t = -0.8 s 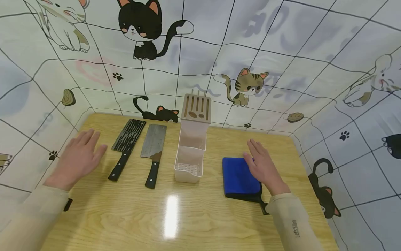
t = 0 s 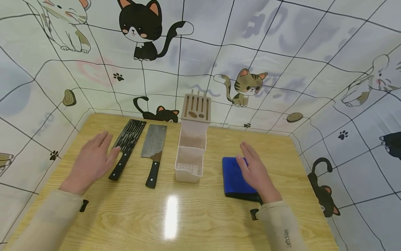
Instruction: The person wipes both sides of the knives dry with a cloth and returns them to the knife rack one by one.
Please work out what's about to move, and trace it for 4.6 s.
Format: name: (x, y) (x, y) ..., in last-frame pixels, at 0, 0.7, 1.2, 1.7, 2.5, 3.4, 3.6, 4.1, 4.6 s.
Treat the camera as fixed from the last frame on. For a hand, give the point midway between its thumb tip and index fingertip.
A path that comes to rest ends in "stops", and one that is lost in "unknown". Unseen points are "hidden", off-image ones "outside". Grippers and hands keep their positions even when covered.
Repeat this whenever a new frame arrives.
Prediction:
blue cloth: (238, 178) (238, 178) (238, 178) (238, 178) (238, 178) (242, 176) (241, 176) (242, 175) (242, 170)
left hand: (116, 141) (130, 150) (140, 156) (147, 160) (156, 166) (158, 170) (159, 170) (155, 172) (148, 164)
right hand: (241, 150) (236, 161) (234, 168) (235, 175) (235, 177) (230, 183) (232, 182) (238, 181) (242, 179)

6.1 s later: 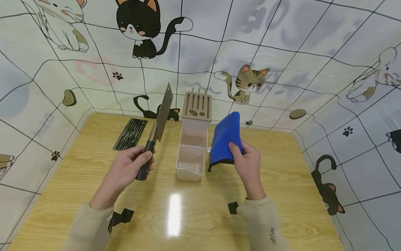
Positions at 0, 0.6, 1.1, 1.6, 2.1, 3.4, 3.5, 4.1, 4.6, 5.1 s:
silver cleaver with black handle: (161, 123) (168, 123) (179, 120) (182, 124) (183, 125) (183, 124) (184, 124) (187, 127) (187, 131) (187, 132)
blue cloth: (226, 142) (212, 136) (194, 128) (193, 130) (194, 127) (193, 134) (194, 135) (195, 132) (197, 124) (194, 122)
left hand: (155, 155) (163, 155) (173, 158) (174, 158) (176, 160) (174, 159) (175, 158) (177, 162) (178, 166) (177, 167)
right hand: (232, 141) (214, 140) (199, 138) (192, 142) (192, 140) (192, 150) (194, 150) (195, 146) (196, 136) (195, 134)

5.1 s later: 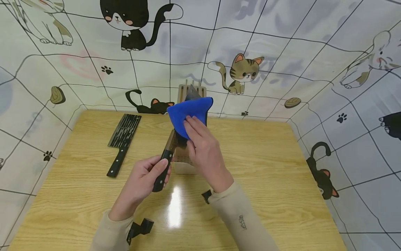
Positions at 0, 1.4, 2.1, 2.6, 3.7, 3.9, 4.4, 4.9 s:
silver cleaver with black handle: (182, 126) (181, 118) (183, 121) (185, 126) (184, 128) (186, 128) (186, 129) (182, 126)
blue cloth: (189, 116) (188, 109) (190, 107) (198, 95) (196, 95) (201, 91) (205, 93) (200, 103)
left hand: (173, 162) (173, 152) (175, 156) (175, 161) (174, 163) (174, 164) (174, 164) (171, 162)
right hand: (189, 128) (188, 122) (192, 120) (199, 108) (197, 108) (202, 104) (207, 105) (201, 115)

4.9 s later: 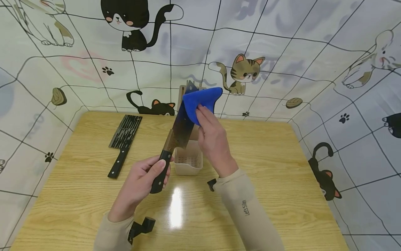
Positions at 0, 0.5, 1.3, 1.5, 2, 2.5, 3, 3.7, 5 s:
silver cleaver with black handle: (182, 127) (182, 126) (178, 122) (178, 123) (177, 119) (178, 118) (180, 122) (181, 127) (181, 130)
blue cloth: (200, 103) (200, 103) (191, 112) (195, 109) (189, 120) (187, 128) (191, 121) (199, 102) (195, 96)
right hand: (202, 116) (200, 116) (193, 125) (195, 122) (190, 134) (185, 143) (191, 133) (197, 113) (196, 109)

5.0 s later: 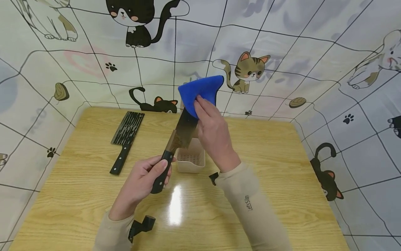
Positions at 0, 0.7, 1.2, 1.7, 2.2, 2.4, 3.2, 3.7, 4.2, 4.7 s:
silver cleaver with black handle: (185, 128) (178, 120) (177, 117) (175, 114) (178, 114) (178, 115) (171, 111) (174, 113) (180, 119) (180, 119)
blue cloth: (200, 93) (184, 118) (180, 129) (174, 140) (178, 130) (179, 129) (166, 153) (169, 144) (179, 128) (180, 130)
left hand: (173, 163) (169, 157) (166, 156) (163, 154) (166, 156) (166, 156) (160, 148) (160, 154) (168, 159) (168, 159)
right hand: (200, 107) (185, 133) (178, 145) (174, 156) (179, 145) (178, 144) (168, 170) (171, 160) (179, 142) (179, 144)

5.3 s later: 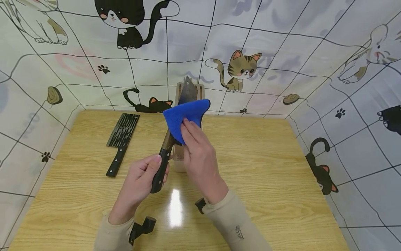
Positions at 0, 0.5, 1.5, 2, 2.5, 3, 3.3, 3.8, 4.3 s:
blue cloth: (185, 119) (183, 124) (192, 137) (213, 129) (220, 115) (206, 114) (200, 118) (197, 119) (202, 113)
right hand: (187, 132) (185, 137) (201, 135) (225, 126) (229, 113) (209, 125) (204, 129) (199, 133) (203, 126)

